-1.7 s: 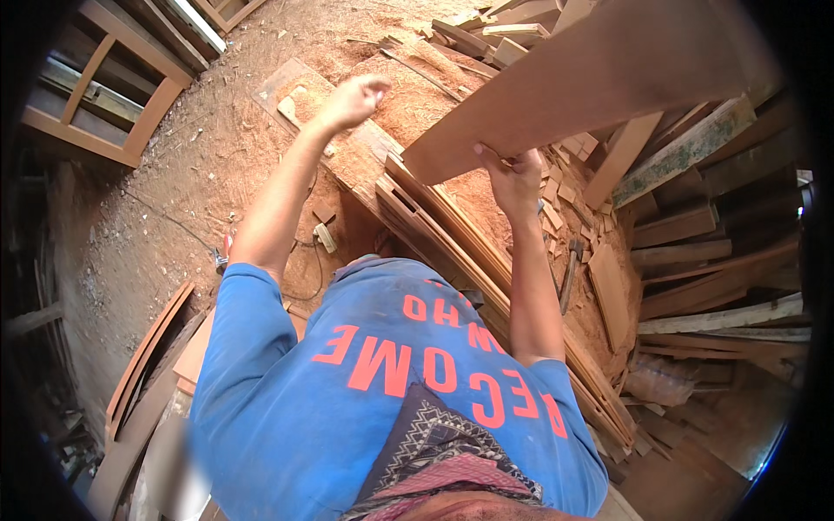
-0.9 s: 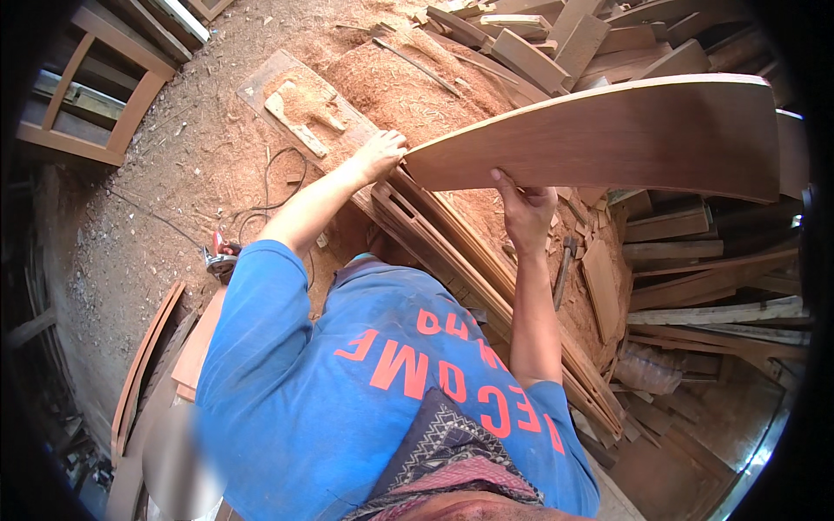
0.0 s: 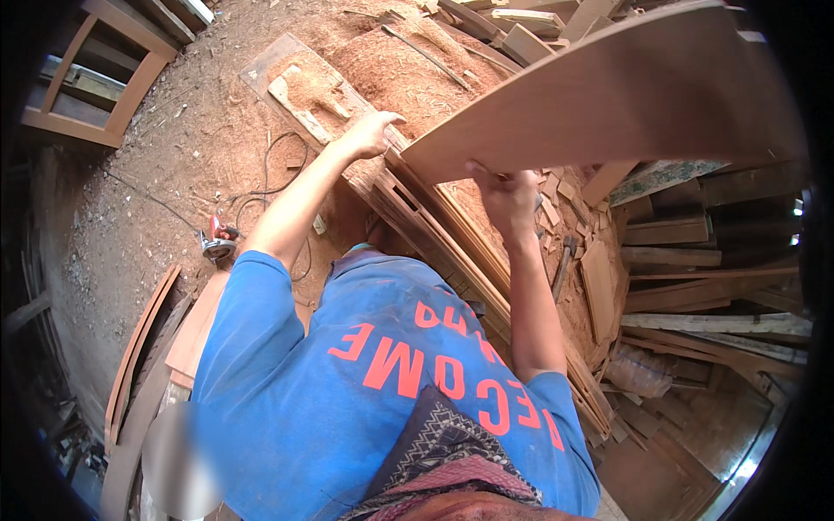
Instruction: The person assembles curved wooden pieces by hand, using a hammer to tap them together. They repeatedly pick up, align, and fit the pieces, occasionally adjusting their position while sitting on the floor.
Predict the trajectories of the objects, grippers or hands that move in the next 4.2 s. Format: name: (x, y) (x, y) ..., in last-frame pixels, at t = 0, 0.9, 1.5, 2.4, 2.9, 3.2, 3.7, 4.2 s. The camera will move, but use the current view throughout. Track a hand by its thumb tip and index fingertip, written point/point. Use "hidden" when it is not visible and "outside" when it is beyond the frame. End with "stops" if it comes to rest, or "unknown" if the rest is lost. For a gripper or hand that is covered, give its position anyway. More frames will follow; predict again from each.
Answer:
wide wooden board with tenon: (586, 104) (570, 88) (555, 70) (469, 136) (555, 90) (589, 104) (602, 136) (595, 163)
left hand: (378, 137)/(403, 121) (406, 155)/(410, 154) (394, 140)/(408, 125) (451, 33)/(446, 56) (502, 120)/(480, 83) (414, 186)/(428, 128) (416, 180)/(435, 145) (413, 192)/(435, 168)
right hand: (471, 163)/(480, 152) (444, 163)/(456, 153) (450, 151)/(465, 136) (648, 55)/(654, 47) (528, 122)/(564, 85) (497, 162)/(519, 142) (514, 190)/(529, 177) (510, 203)/(523, 189)

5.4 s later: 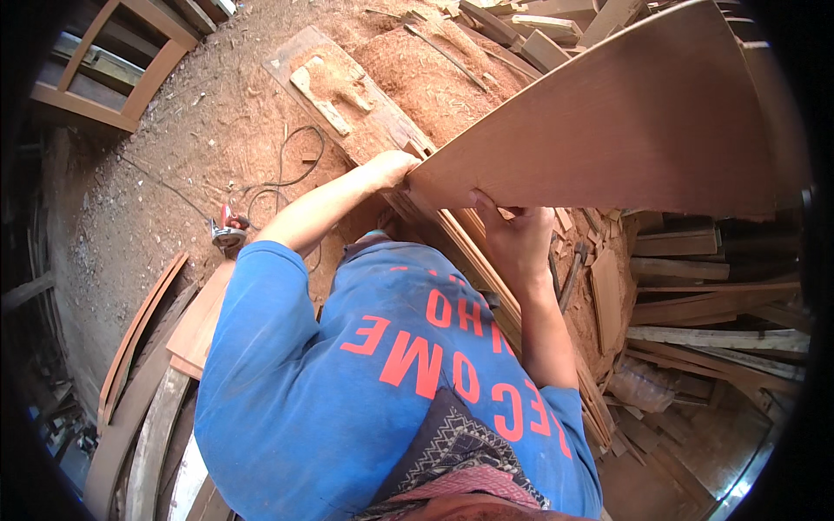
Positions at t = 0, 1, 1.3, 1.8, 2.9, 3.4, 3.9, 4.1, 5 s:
wide wooden board with tenon: (599, 137) (591, 126) (564, 132) (510, 148) (521, 140) (535, 136) (532, 143) (528, 151) (518, 154)
left hand: (409, 187)/(422, 180) (410, 183)/(421, 177) (407, 177)/(420, 159) (405, 298)/(399, 288) (412, 317)/(409, 307) (406, 313)/(404, 304) (401, 179)/(399, 157) (425, 177)/(433, 159) (424, 179)/(432, 157)
right hand: (476, 194)/(488, 186) (475, 190)/(488, 179) (477, 190)/(491, 171) (517, 157)/(550, 128) (534, 156)/(579, 128) (555, 156)/(587, 129) (550, 163)/(587, 137) (542, 169)/(578, 141) (528, 179)/(565, 149)

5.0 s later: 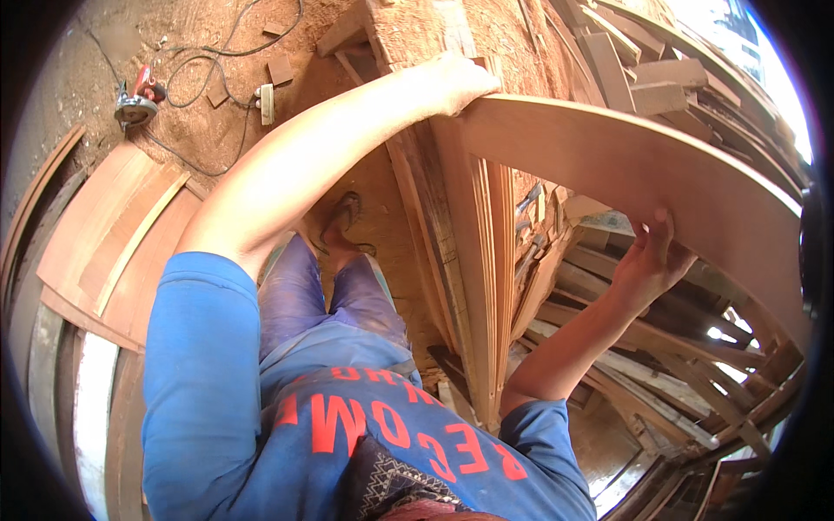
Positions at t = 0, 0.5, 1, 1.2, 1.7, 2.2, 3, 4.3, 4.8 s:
wide wooden board with tenon: (645, 169) (713, 243) (628, 142) (638, 148) (627, 152) (665, 155) (703, 283) (650, 367) (633, 300)
long grooved wooden rail with mortise: (476, 247) (476, 247) (487, 270) (485, 273) (476, 269) (485, 272) (529, 324) stops
left hand: (471, 111)/(495, 92) (673, 91)/(640, 61) (640, 59)/(632, 67) (667, 95)/(660, 106) (671, 101)/(662, 112) (656, 81)/(647, 79) unknown
right hand: (659, 209)/(695, 203) (609, 207)/(645, 182) (458, 254)/(477, 230) (461, 252)/(473, 231) (456, 257)/(469, 234) (460, 252)/(473, 228) (580, 299)/(630, 262) (563, 326)/(598, 312) (566, 305)/(588, 289)

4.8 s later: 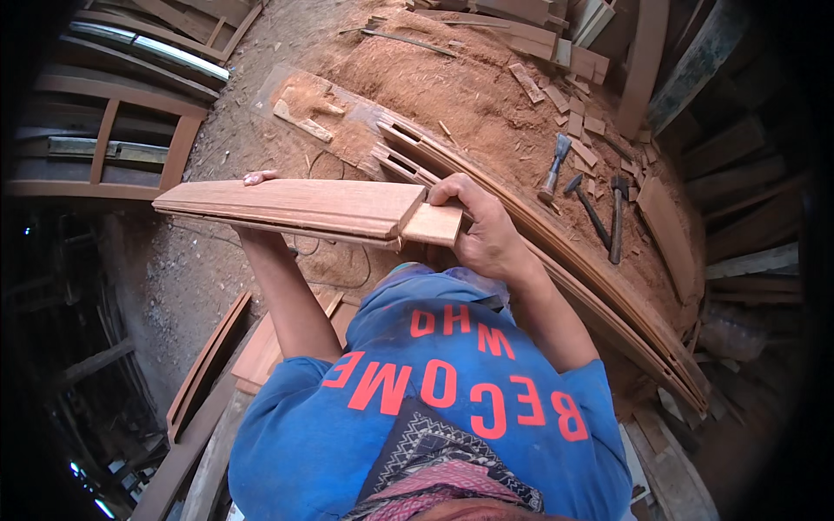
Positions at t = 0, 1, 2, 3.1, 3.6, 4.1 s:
wide wooden board with tenon: (306, 211) (343, 127) (322, 104) (316, 99) (329, 85) (329, 85)
wide chisel: (555, 168) (555, 168) (555, 168) (562, 157) (435, 115) (362, 240)
left hand: (223, 185)/(242, 185) (277, 150)/(289, 146) (309, 137)/(302, 106) (301, 119)/(329, 88) (438, 141)/(455, 127) (368, 255)/(379, 244)
right hand: (435, 227)/(432, 204) (429, 142)/(423, 134) (403, 111)/(406, 116) (553, 172)/(563, 175) (524, 130)/(514, 130) (602, 228)/(611, 235)

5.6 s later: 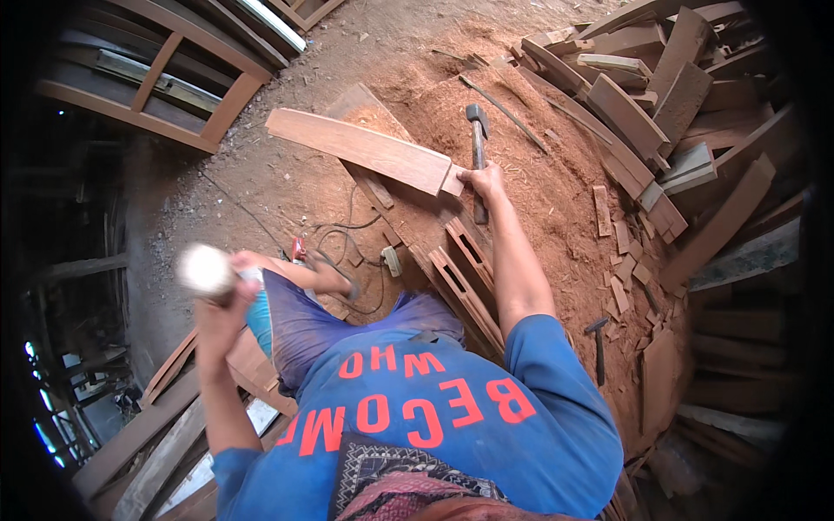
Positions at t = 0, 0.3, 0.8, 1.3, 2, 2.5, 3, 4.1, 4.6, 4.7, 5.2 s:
wide wooden board with tenon: (365, 148) (372, 147) (384, 148) (354, 139) stops
wide chisel: (222, 276) (96, 247) (283, 55) (462, 91) (468, 157) (469, 159) (473, 172) (475, 157) (473, 146) (471, 144) (453, 117)
hatchet with wooden handle: (478, 156) (481, 164) (463, 144) (524, 157) (585, 237) (518, 237) (552, 251) (545, 249) (557, 235) (522, 224) (537, 240)
left hand: (250, 286)/(242, 264) (110, 212)/(114, 166) (336, 65)/(344, 39) (491, 147)/(487, 129) (490, 203)/(496, 193) (489, 201)/(494, 191) (495, 215)/(499, 211) (498, 202)/(501, 196) (495, 185)/(500, 178) (494, 185)/(497, 179) (492, 166)/(488, 157)
right hand: (460, 174)/(472, 171) (460, 180)/(470, 176) (448, 166)/(458, 161) (514, 192)/(526, 191) (580, 232)/(579, 242) (510, 243)/(525, 240) (536, 252)/(547, 256) (530, 258)/(541, 255) (535, 236)/(548, 235) (516, 236)/(527, 232) (523, 248)/(532, 249)

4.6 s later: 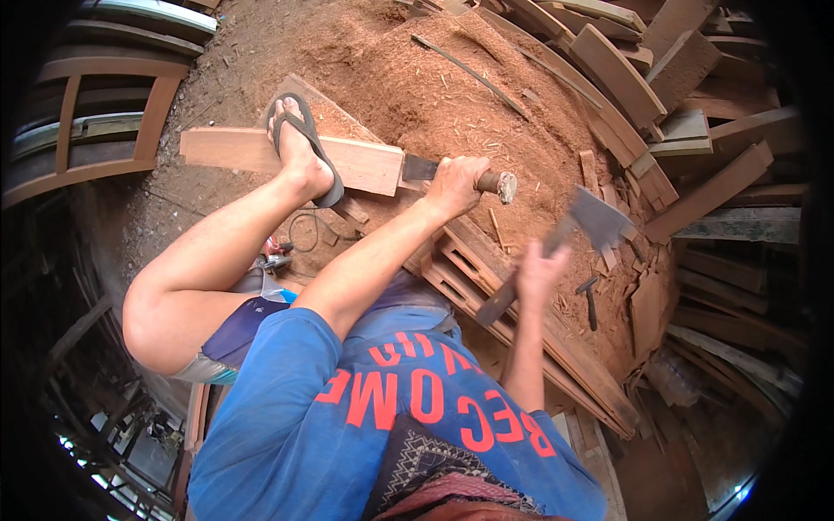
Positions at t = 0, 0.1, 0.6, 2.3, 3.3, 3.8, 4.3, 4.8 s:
wide chisel: (459, 176) (455, 173) (436, 160) (413, 180) (372, 184) (372, 202) (403, 243) (393, 222)
hatchet with wooden handle: (554, 247) (516, 236) (532, 250) (534, 250) (434, 240) (434, 247) (495, 230) (459, 257)
left hand: (477, 181)/(482, 173) (476, 181)/(480, 175) (477, 175)/(469, 161) (421, 203)/(431, 188) (395, 197)/(403, 188) (395, 218)/(403, 207) (400, 254)/(416, 242) (411, 230)/(420, 214)
right hand: (528, 239)/(540, 233) (507, 240)/(518, 231) (516, 252)/(524, 248) (497, 265)/(513, 246) (436, 262)/(446, 245) (438, 261)/(445, 241) (490, 252)/(499, 218) (462, 266)/(471, 252)

